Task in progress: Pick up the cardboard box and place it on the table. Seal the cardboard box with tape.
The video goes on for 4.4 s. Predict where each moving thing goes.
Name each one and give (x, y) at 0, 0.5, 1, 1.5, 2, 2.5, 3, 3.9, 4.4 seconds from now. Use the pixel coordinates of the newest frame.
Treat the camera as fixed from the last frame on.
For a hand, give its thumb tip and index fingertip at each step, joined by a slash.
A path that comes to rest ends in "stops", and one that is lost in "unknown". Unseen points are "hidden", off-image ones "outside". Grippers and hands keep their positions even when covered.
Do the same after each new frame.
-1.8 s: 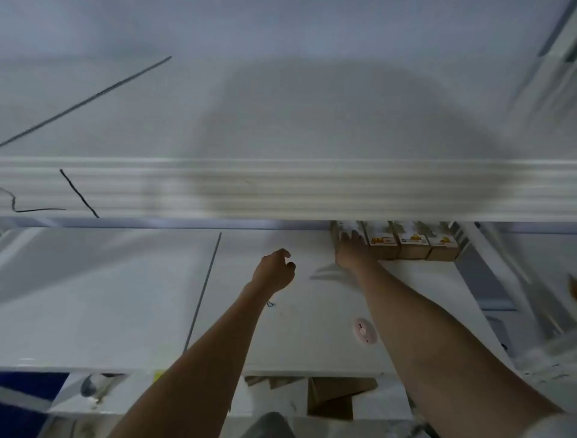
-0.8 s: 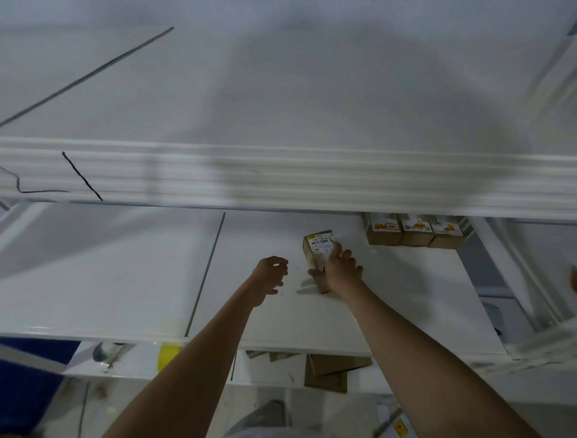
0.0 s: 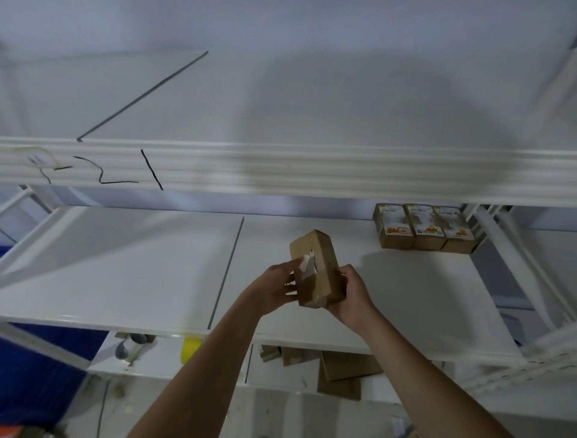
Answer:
small brown cardboard box: (316, 268) (293, 277) (301, 298) (309, 298) stops
small pink cutter: (373, 312) (373, 312) (373, 312) (373, 312) (373, 312) (370, 303) (368, 295) (223, 304) (213, 319)
yellow tape roll: (191, 349) (191, 349) (191, 349) (191, 349) (191, 349) (191, 349) (189, 350) (185, 352) (187, 362)
left hand: (305, 261)/(307, 268) (287, 283)/(280, 270) (289, 305)/(287, 285) (295, 305)/(292, 285) (295, 305)/(288, 293) (246, 293)/(251, 292) (210, 311)/(214, 312) (186, 345)/(185, 342) (188, 354)/(189, 349)
right hand: (335, 269)/(317, 269) (292, 269)/(301, 280) (312, 289)/(311, 306) (314, 292)/(316, 307) (312, 293)/(317, 309) (371, 307)/(380, 306) (366, 295)/(372, 301) (224, 293)/(223, 309) (215, 306)/(211, 316)

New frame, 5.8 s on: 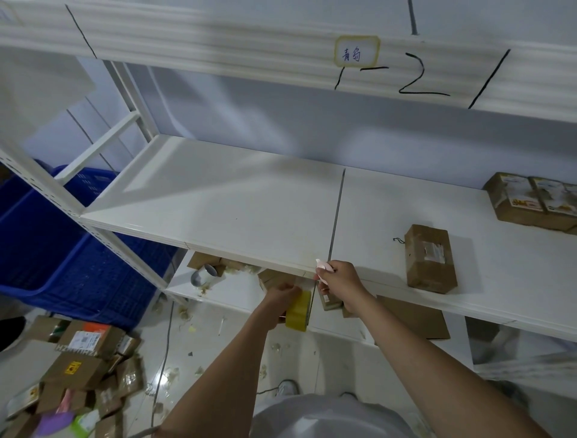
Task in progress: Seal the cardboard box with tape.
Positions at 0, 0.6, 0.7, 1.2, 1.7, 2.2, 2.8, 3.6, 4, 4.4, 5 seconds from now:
small pink cutter: (324, 266) (323, 269) (325, 268) (324, 269) (325, 268) (324, 268) (323, 272) (321, 275) (308, 285) (298, 303) (295, 310)
yellow tape roll: (298, 310) (301, 316) (301, 316) (300, 315) (298, 315) (297, 316) (296, 322) (286, 338) (285, 339) (286, 342) (287, 344)
left hand: (300, 286)/(296, 287) (303, 292)/(299, 294) (304, 295)/(302, 294) (303, 299)/(302, 295) (306, 298)/(303, 293) (306, 298)/(302, 296) (303, 301)/(301, 300) (299, 313)/(292, 319) (289, 313)/(292, 317) stops
right hand: (321, 269)/(317, 272) (321, 273)/(316, 278) (323, 272)/(317, 277) (322, 272)/(318, 276) (323, 271)/(318, 274) (322, 271)/(318, 274) (321, 274)/(318, 277) (318, 279)/(314, 282) (308, 288)/(304, 292) (296, 303)/(296, 298) (300, 308)/(297, 306)

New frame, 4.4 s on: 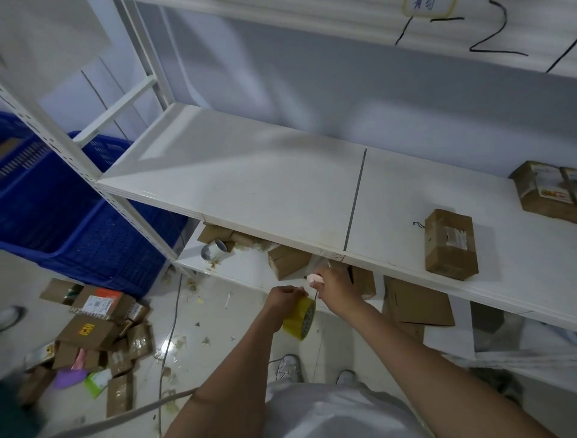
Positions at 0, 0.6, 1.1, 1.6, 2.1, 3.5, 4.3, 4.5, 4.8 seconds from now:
small pink cutter: (315, 280) (311, 287) (343, 296) (426, 249) (505, 274) (497, 269) stops
yellow tape roll: (299, 317) (301, 318) (292, 334) (352, 295) (417, 266) (355, 247) (279, 260) (286, 266) (287, 266)
left hand: (302, 286)/(306, 295) (304, 287)/(308, 296) (299, 305)/(301, 311) (360, 269)/(364, 273) (434, 234)/(441, 244) (373, 215)/(371, 219) (290, 233)/(274, 237) (289, 237)/(277, 246) (289, 235)/(282, 252)
right hand: (312, 280)/(312, 275) (316, 285)/(312, 283) (345, 297)/(343, 297) (421, 251)/(421, 248) (504, 271)/(501, 275) (372, 218)/(372, 221) (302, 226)/(297, 229) (301, 232)/(295, 233) (304, 233)/(297, 235)

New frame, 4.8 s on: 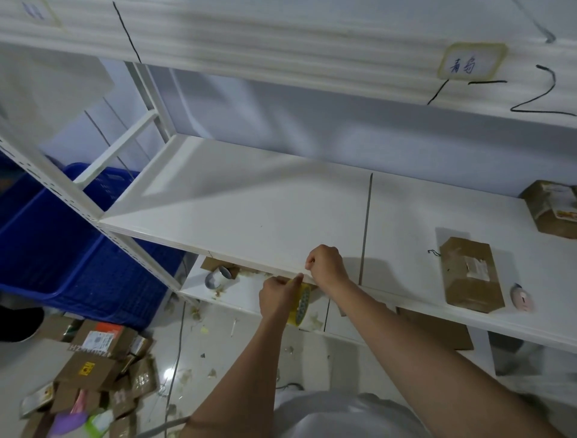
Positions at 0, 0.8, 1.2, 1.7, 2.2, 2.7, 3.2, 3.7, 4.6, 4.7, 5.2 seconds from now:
yellow tape roll: (299, 303) (299, 300) (306, 290) (295, 293) stops
strip of clear tape: hidden hidden hidden (345, 299) (340, 297) (343, 298) (343, 299) (342, 299) (340, 298) (339, 293) (339, 288)
left hand: (301, 271)/(294, 290) (301, 270)/(293, 286) (294, 269)/(290, 278) (340, 306)/(332, 297) (335, 301)/(335, 300) (335, 307)/(336, 303) (341, 310)/(340, 304) (333, 305)/(336, 305) (342, 279)/(340, 294) (343, 280)/(340, 292) (327, 285)/(329, 289)
right hand: (316, 269)/(308, 271) (334, 256)/(328, 256) (357, 267)/(357, 281) (350, 308)/(347, 307) (335, 299)/(341, 293) (336, 305)/(339, 303) (338, 306)/(341, 306) (343, 307)/(341, 305) (347, 299)/(345, 290) (343, 299)/(343, 292) (346, 294)/(348, 292)

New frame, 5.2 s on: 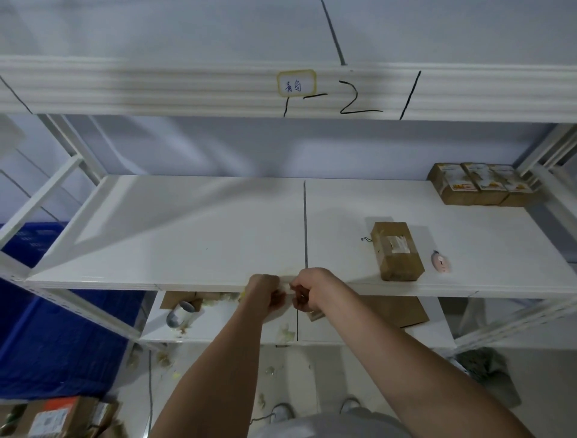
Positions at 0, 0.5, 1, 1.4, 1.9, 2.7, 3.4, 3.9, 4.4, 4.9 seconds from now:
strip of clear tape: (286, 288) (285, 280) (286, 274) (286, 275) (289, 278) (339, 254) (379, 264) (391, 256) (396, 253) (400, 254)
left hand: (276, 289)/(277, 292) (272, 275)/(265, 269) (269, 273)/(263, 269) (268, 273)/(263, 268) (265, 273)/(264, 264) (333, 235)/(352, 247) (371, 251)/(376, 262) (376, 247)/(390, 256) (384, 248)/(396, 254) (381, 247)/(392, 257)
right hand: (292, 292)/(292, 289) (297, 280)/(296, 275) (297, 266)/(296, 259) (300, 266)/(298, 257) (301, 272)/(296, 263) (349, 242)/(348, 245) (391, 253)/(393, 258) (405, 250)/(400, 247) (410, 246)/(405, 245) (410, 246)/(410, 244)

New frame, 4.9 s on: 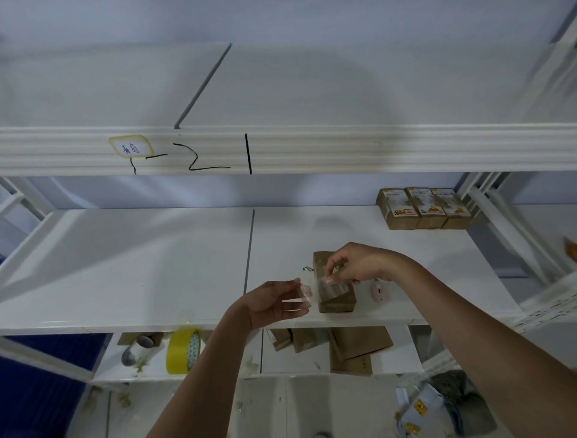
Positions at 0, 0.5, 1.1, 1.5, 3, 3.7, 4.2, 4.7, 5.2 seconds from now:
strip of clear tape: (317, 289) (337, 280) (319, 260) (313, 256) (313, 272) (313, 274) (314, 276) (318, 266) (316, 267)
left hand: (301, 283)/(310, 293) (277, 282)/(279, 291) (311, 262)/(311, 246) (303, 256)/(312, 258) (309, 269)/(306, 279) (312, 273)/(308, 281) (306, 286)/(312, 285) (315, 264)/(319, 279) (316, 276)/(317, 279)
right hand: (326, 280)/(325, 279) (344, 274)/(341, 274) (325, 257)/(327, 260) (316, 257)/(319, 259) (311, 258)/(308, 255) (311, 268)/(311, 265) (315, 276)/(316, 274) (318, 261)/(316, 260) (313, 263)/(321, 264)

